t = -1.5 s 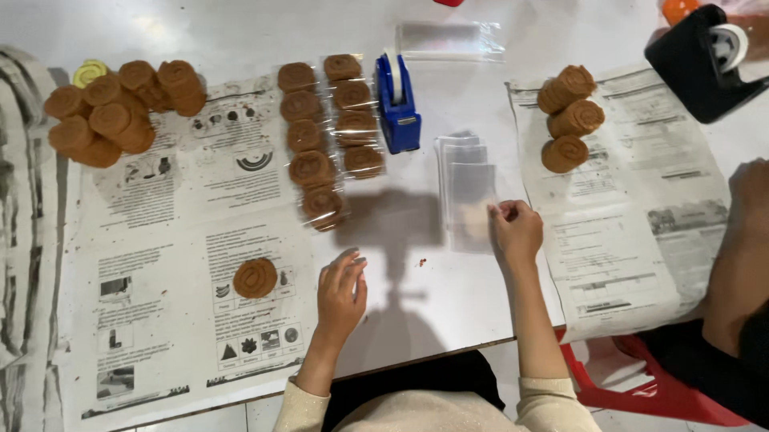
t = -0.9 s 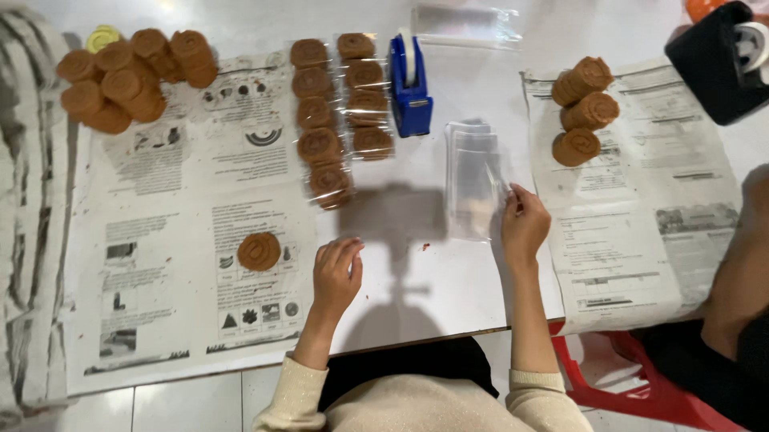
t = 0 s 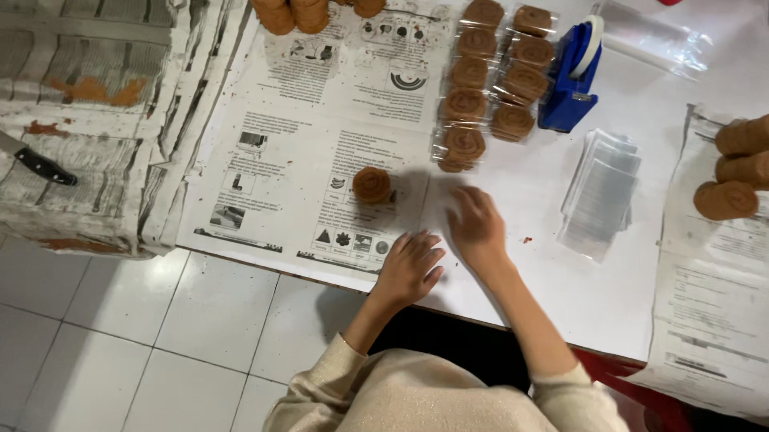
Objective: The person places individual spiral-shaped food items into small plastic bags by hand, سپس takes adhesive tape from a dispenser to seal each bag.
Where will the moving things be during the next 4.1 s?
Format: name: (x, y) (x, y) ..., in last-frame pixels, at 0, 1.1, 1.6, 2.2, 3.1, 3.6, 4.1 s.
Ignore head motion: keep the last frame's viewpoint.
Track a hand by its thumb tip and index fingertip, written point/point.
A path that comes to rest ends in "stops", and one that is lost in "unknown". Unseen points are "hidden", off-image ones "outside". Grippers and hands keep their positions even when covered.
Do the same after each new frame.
brown spiral food piece: (371, 184) (374, 184) (392, 182) (451, 213) (461, 235) stops
plastic-wrapped spiral food packet: (464, 144) (464, 144) (464, 144) (464, 144) (504, 168) (524, 139) (463, 143)
right hand: (450, 212)/(452, 193) (387, 203)/(370, 173) (394, 204)/(386, 166) (451, 236)/(442, 195) (493, 166)/(529, 179) (508, 158)/(544, 136) (448, 162)/(456, 143)

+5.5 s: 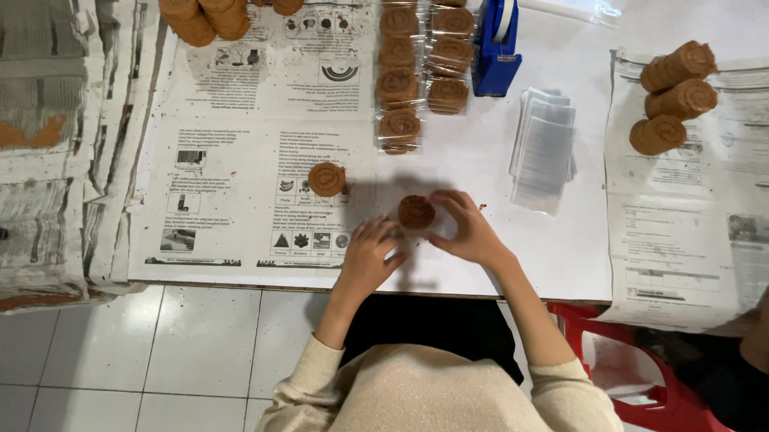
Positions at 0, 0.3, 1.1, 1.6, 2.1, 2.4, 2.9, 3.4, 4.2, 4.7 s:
brown spiral food piece: (416, 211) (416, 211) (415, 206) (415, 205) (419, 206) (417, 204) (416, 205) (427, 193) (442, 181) (443, 180)
small clear plastic bag: (416, 224) (416, 223) (414, 210) (417, 211) (423, 207) (418, 209) (415, 210) (427, 196) (441, 184) (442, 183)
left hand: (408, 257)/(403, 241) (409, 233)/(403, 225) (402, 203)/(396, 192) (415, 227)/(415, 214) (418, 226)/(418, 210) (416, 220)/(417, 208) (417, 219)/(408, 206) (412, 214)/(421, 202) (430, 196)/(433, 190) (432, 193)/(433, 193)
right hand: (427, 240)/(427, 199) (437, 233)/(435, 229) (420, 224)/(415, 213) (428, 208)/(422, 203) (429, 180)/(426, 172) (425, 208)/(427, 209) (427, 217)/(425, 217) (438, 206)/(439, 198) (502, 50)/(508, 56) (505, 50)/(511, 56)

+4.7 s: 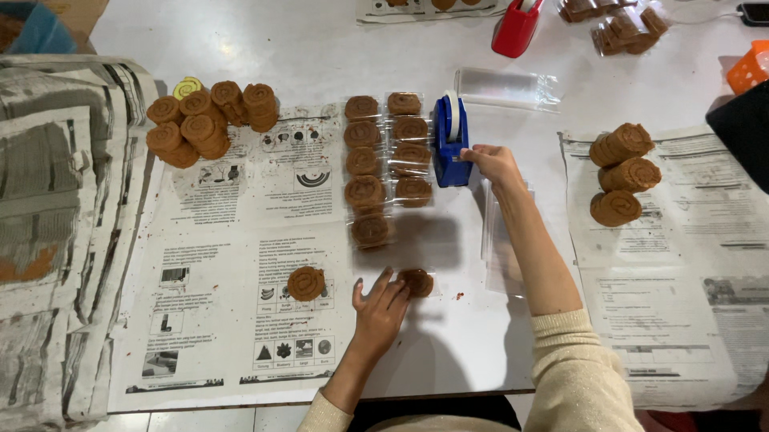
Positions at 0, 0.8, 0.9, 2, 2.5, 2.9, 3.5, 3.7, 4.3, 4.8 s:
brown spiral food piece: (416, 282) (415, 284) (414, 285) (412, 285) (412, 286) (407, 286) (413, 189) stops
small clear plastic bag: (416, 283) (415, 285) (415, 286) (413, 285) (412, 286) (407, 286) (413, 189) stops
left hand: (407, 294)/(409, 294) (408, 298)/(408, 291) (408, 299)/(408, 291) (408, 297)/(410, 293) (408, 298)/(410, 294) (408, 301)/(408, 294) (390, 298)/(392, 291) (389, 295)/(393, 289) stops
right hand: (460, 152)/(468, 153) (463, 169)/(466, 172) (466, 171)/(468, 173) (418, 297)/(422, 290) (417, 304)/(412, 297) (413, 302)/(409, 295) (418, 194)/(417, 189) (419, 206)/(418, 185) (526, 250)/(540, 253) (545, 251)/(546, 243)

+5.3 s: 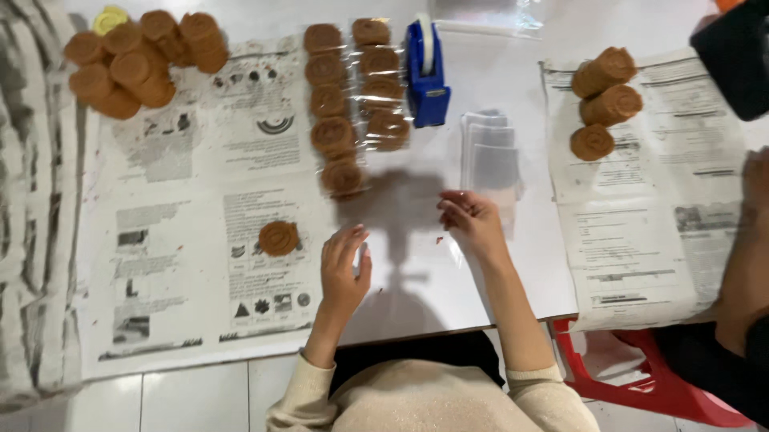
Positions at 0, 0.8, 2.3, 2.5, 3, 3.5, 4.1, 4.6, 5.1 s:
brown spiral food piece: (278, 238) (278, 238) (377, 254) (375, 256) (375, 255) stops
small clear plastic bag: (454, 228) hidden hidden (373, 269) (373, 263) (373, 255) stops
left hand: (366, 249)/(369, 233) (387, 294)/(377, 282) (385, 305)/(377, 291) (377, 300)/(374, 293) (368, 257)/(368, 255) (373, 260)/(370, 252) (377, 273)/(379, 263) (379, 275)/(376, 261) (374, 267)/(375, 251)
right hand: (443, 204)/(443, 195) (320, 253)/(300, 219) (377, 278)/(366, 241) (378, 283)/(372, 238) (388, 270)/(385, 257) (382, 277)/(380, 262) (386, 275)/(378, 259) (381, 223)/(375, 206) (379, 244)/(380, 242)

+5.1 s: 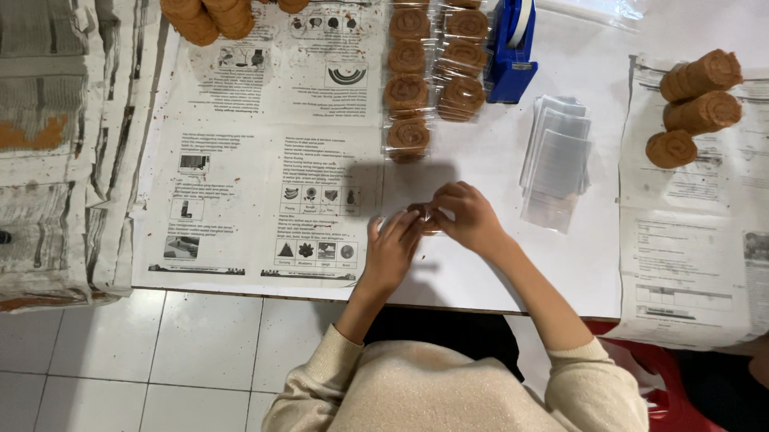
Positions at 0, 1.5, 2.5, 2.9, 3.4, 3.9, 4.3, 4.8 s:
brown spiral food piece: (423, 218) (437, 207) (449, 197) (449, 196) (449, 196) (448, 196) (444, 189) (436, 193)
small clear plastic bag: (425, 222) (437, 208) (450, 196) (450, 196) (450, 196) (448, 196) (444, 189) (436, 193)
left hand: (420, 235)/(424, 219) (424, 225)/(428, 216) (443, 208)/(444, 202) (444, 207)/(444, 201) (444, 207)/(445, 200) (442, 209)/(443, 202) (432, 202)/(434, 194) (430, 204)/(431, 197)
right hand: (430, 213)/(431, 210) (441, 224)/(440, 222) (511, 59)/(516, 66) (521, 48)/(529, 52) (514, 75)/(515, 81) (516, 75)/(515, 80) (477, 147)/(489, 158) (438, 188)/(438, 191)

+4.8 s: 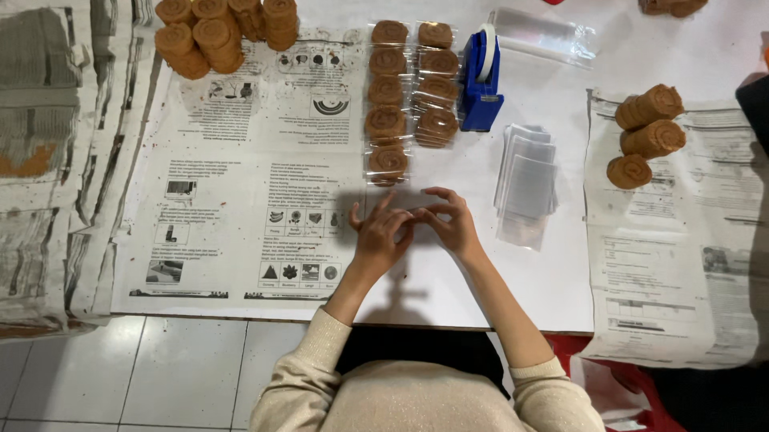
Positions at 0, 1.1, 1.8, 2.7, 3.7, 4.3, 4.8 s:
brown spiral food piece: (416, 216) (419, 224) (415, 225) (422, 228) (434, 117) stops
small clear plastic bag: (416, 216) (419, 224) (415, 225) (420, 228) (431, 118) (437, 115) (437, 115)
left hand: (410, 226)/(411, 219) (413, 233)/(416, 229) (412, 233)/(414, 226) (423, 241)/(419, 222) (397, 218)/(405, 205) (303, 179)/(306, 169) (224, 103)/(212, 88)
right hand: (417, 211)/(418, 214) (426, 219)/(426, 216) (419, 237)/(419, 227) (432, 233)/(425, 220) (436, 128)/(437, 116) (409, 234)/(407, 211) (408, 241)/(402, 225)

